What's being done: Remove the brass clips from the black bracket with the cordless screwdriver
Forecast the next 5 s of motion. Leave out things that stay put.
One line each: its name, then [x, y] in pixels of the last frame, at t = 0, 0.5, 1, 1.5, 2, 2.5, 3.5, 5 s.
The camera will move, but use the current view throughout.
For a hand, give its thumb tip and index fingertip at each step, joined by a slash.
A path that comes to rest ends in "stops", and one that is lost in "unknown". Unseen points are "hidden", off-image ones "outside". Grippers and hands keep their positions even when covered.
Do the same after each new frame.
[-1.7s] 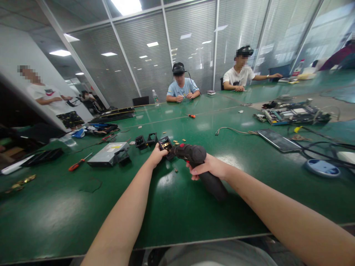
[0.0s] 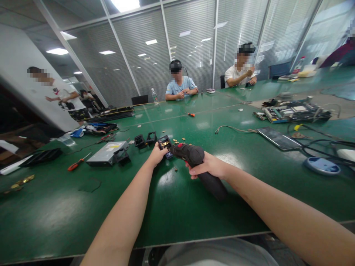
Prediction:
black and red cordless screwdriver: [197, 159] [196, 159] [196, 159] [195, 160] [191, 163] [195, 160] stops

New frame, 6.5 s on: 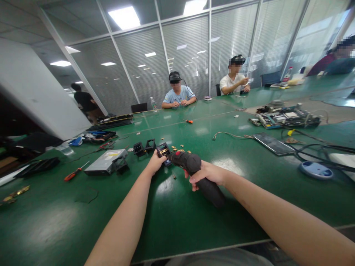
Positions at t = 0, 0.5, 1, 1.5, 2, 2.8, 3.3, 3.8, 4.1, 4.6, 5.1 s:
black and red cordless screwdriver: [194, 167] [193, 169] [195, 167] [195, 167] [193, 167] [194, 168] [199, 161] [199, 161] [199, 162] [195, 164] [196, 166]
right hand: [190, 183]/[187, 177] [189, 186]/[182, 177] [191, 182]/[183, 175] [190, 183]/[184, 176] [190, 184]/[184, 176] [189, 184]/[182, 175] [192, 177]/[185, 164] [188, 176]/[184, 168] [187, 177]/[185, 171] stops

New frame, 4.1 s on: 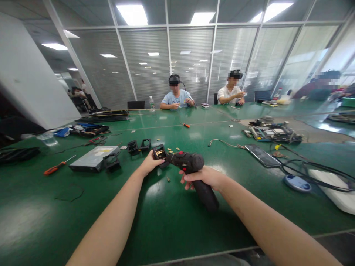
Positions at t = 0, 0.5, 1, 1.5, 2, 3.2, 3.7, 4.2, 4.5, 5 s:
black and red cordless screwdriver: [196, 166] [192, 168] [193, 170] [193, 170] [194, 170] [191, 170] stops

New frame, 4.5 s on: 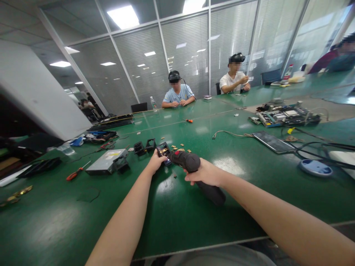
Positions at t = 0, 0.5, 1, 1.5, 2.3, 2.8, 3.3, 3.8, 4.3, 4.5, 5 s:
left hand: [168, 158]/[164, 149] [168, 158]/[165, 149] [168, 158]/[165, 149] [168, 158]/[165, 149] [169, 158]/[165, 149] [169, 158]/[165, 149] [169, 158]/[165, 149] [166, 157]/[165, 148] [162, 147]/[166, 147] stops

